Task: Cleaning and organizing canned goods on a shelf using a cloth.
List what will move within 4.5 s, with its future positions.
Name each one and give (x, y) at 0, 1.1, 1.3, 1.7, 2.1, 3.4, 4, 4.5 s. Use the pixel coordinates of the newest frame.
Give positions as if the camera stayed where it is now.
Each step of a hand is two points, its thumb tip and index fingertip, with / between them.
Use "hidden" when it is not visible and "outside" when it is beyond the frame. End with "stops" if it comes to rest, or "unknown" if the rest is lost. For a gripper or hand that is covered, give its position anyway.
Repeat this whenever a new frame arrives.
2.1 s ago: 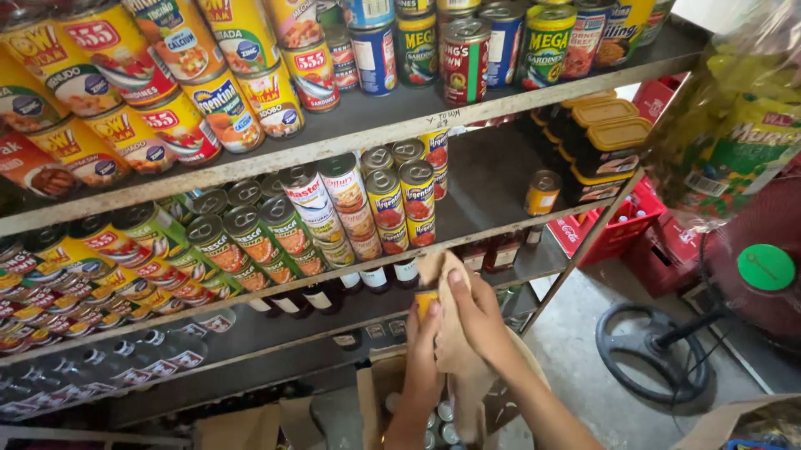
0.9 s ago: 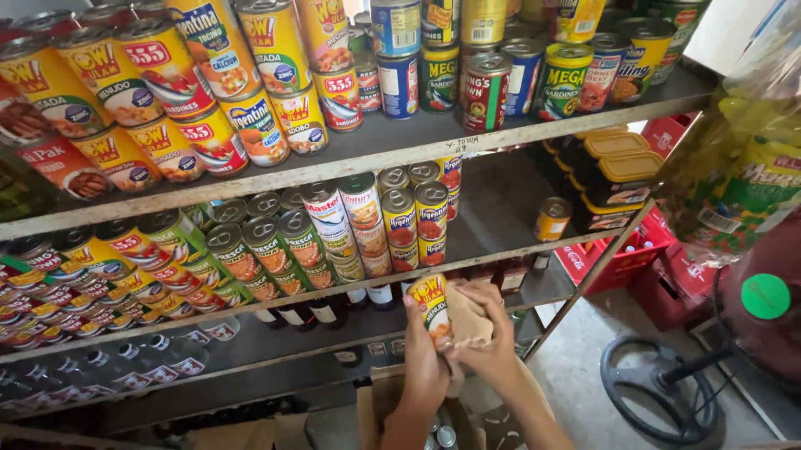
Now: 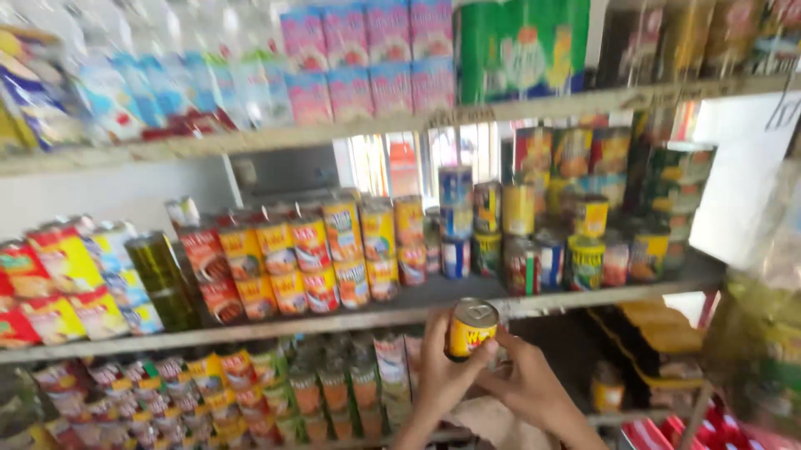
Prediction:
beige cloth: (482, 423) (468, 364) (469, 368) (468, 376) (464, 366) (616, 437) outside outside
yellow Wow Ulam can: (473, 330) (420, 264) (417, 267) (419, 268) stops
yellow Wow Ulam can: (607, 387) (607, 387) (607, 387) (607, 387) (607, 387) (582, 389) outside outside
left hand: (492, 341)/(469, 313) (421, 286)/(409, 275) (419, 286)/(409, 276) (417, 289)/(407, 272) (431, 311)/(423, 304) (597, 391)/(580, 370) outside outside
right hand: (475, 375)/(478, 342) (437, 293)/(434, 279) (437, 296)/(428, 278) (436, 297)/(431, 282) (462, 292)/(457, 276) (632, 386)/(622, 383) outside outside

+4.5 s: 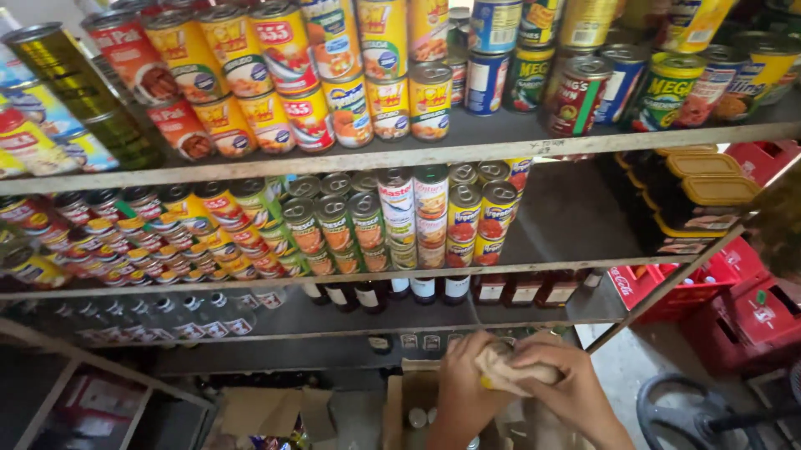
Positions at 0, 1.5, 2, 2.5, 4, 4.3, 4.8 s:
beige cloth: (516, 369) (506, 387) (520, 388) (524, 364) (477, 361) (502, 369) (513, 371)
yellow Wow Ulam can: (491, 373) (493, 401) (502, 396) (476, 361) (460, 377) (465, 371) (489, 396)
left hand: (529, 388)/(500, 350) (516, 416)/(489, 362) (533, 417)/(504, 361) (475, 350)/(482, 347) (444, 362)/(463, 354) (473, 363)/(469, 352) (464, 368)/(476, 364)
right hand: (527, 379)/(522, 359) (513, 386)/(512, 372) (514, 376)/(513, 365) (557, 365)/(543, 329) (487, 395)/(479, 360) (504, 394)/(507, 346) (525, 395)/(517, 348)

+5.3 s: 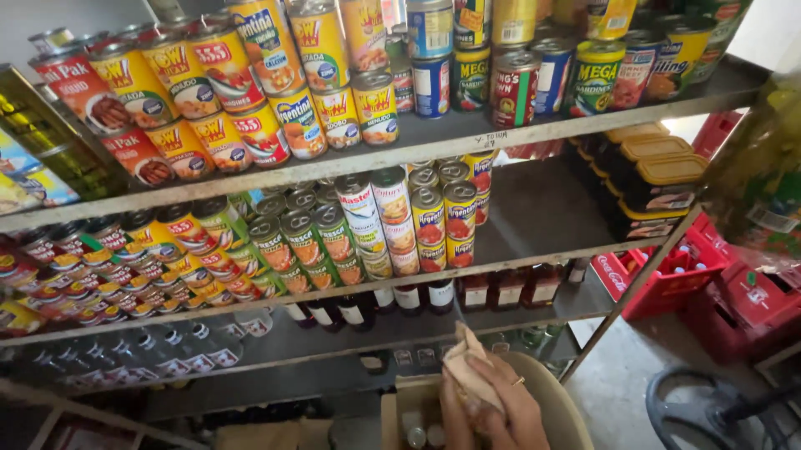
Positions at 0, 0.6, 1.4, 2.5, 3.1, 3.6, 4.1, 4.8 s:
beige cloth: (468, 368) (463, 372) (471, 393) (473, 396) (480, 407) (517, 374) (472, 349) (489, 347)
yellow Wow Ulam can: (466, 390) (457, 396) (448, 374) (449, 368) (451, 376) (471, 390) (474, 393) (477, 393)
left hand: (451, 381)/(455, 361) (479, 412)/(445, 381) (448, 376)/(443, 360) (430, 370)/(468, 353) (431, 372)/(463, 352) (441, 376)/(467, 364) (445, 374)/(466, 365) (460, 376)/(463, 356)
right hand: (496, 408)/(476, 365) (480, 397)/(463, 367) (481, 409)/(475, 372) (467, 425)/(472, 373) (467, 433)/(494, 337) (530, 375)/(548, 332) (490, 357)/(480, 334) (509, 358)/(489, 347)

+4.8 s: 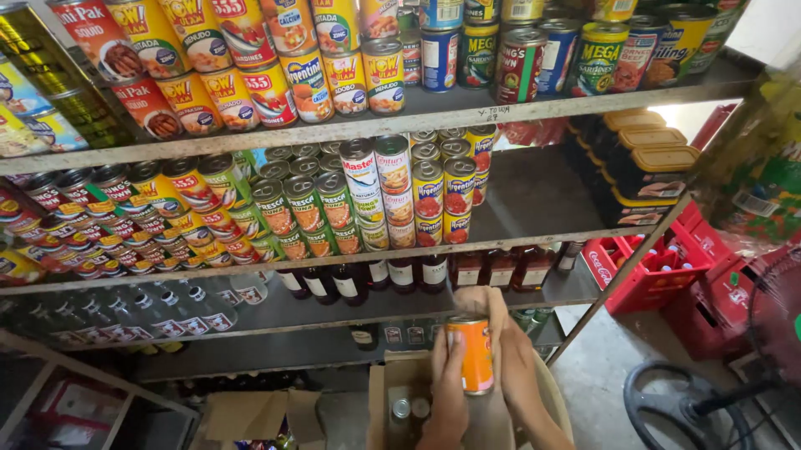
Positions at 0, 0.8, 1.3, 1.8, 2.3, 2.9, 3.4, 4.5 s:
beige cloth: (486, 312) (473, 333) (472, 334) (481, 328) (502, 347) (520, 374) (516, 379) (441, 341)
yellow Wow Ulam can: (471, 354) (448, 348) (451, 356) (464, 366) (464, 363) (471, 372) (463, 373) (425, 340)
left hand: (455, 337)/(459, 321) (447, 330)/(443, 324) (445, 339)/(438, 325) (476, 358)/(465, 336) (492, 374)/(473, 349) (497, 395)/(473, 359) (491, 391)/(470, 360) (431, 341)/(422, 324)
right hand: (504, 322)/(485, 313) (491, 343)/(477, 327) (491, 335)/(467, 328) (498, 326)/(477, 322) (497, 351)/(492, 333) (505, 366)/(492, 345) (501, 372)/(489, 356) (439, 360)/(453, 350)

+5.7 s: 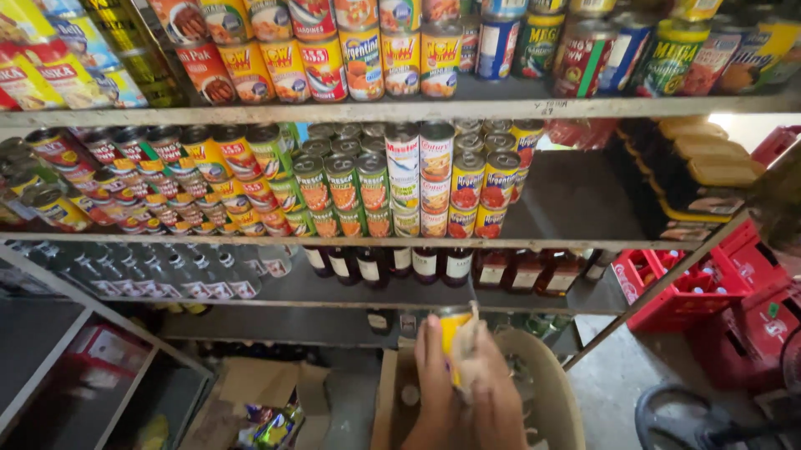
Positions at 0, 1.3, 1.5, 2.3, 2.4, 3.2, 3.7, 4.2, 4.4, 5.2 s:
beige cloth: (468, 350) (474, 348) (491, 338) (515, 362) (508, 362) (491, 381) (522, 273) (509, 159) (487, 151) (497, 148)
yellow Wow Ulam can: (456, 342) (469, 336) (469, 353) (488, 356) (484, 343) (467, 330) (490, 225) outside outside outside
left hand: (428, 324)/(452, 321) (456, 324)/(478, 327) (463, 328)/(482, 327) (487, 335)/(480, 323) (481, 319)/(484, 318) (440, 310)/(468, 312) (510, 229)/(490, 203) (416, 32)/(419, 14) (410, 41)/(410, 19) (432, 57)/(431, 58)
right hand: (493, 375)/(488, 335) (482, 364)/(484, 331) (508, 332)/(501, 296) (520, 335)/(506, 308) (522, 338)/(507, 312) (509, 350)/(505, 314) (496, 271)/(508, 235) (467, 19)/outside (451, 12)/outside (441, 72)/(463, 68)

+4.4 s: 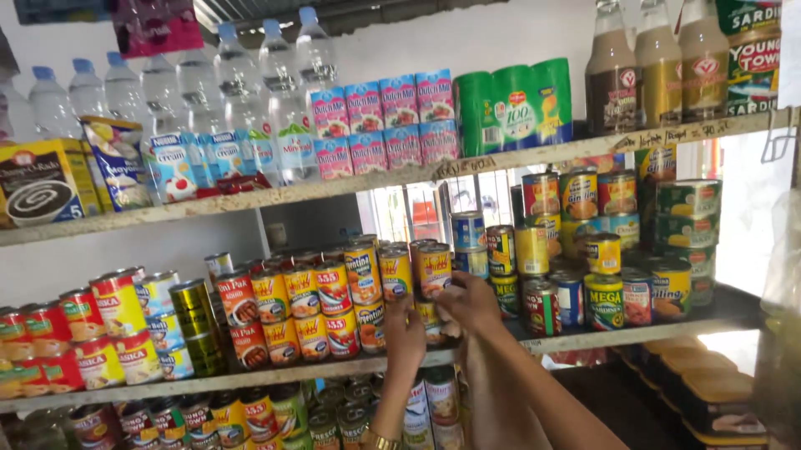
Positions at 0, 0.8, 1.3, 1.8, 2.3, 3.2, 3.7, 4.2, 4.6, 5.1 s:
beige cloth: (486, 394) (494, 389) (496, 420) (492, 421) outside outside outside outside outside outside
yellow-orange Argentina can: hidden hidden hidden hidden outside outside outside outside outside (593, 436)
red Uni Pak can: hidden hidden hidden hidden outside outside outside outside outside (642, 437)
left hand: (410, 309)/(409, 295) (427, 319)/(427, 319) (433, 333)/(428, 321) (423, 359)/(425, 354) outside outside outside outside outside outside/(587, 420)
right hand: (436, 293)/(445, 278) (435, 330)/(452, 325) (436, 335)/(452, 327) (463, 348)/(470, 344) outside outside outside outside outside outside/(667, 427)

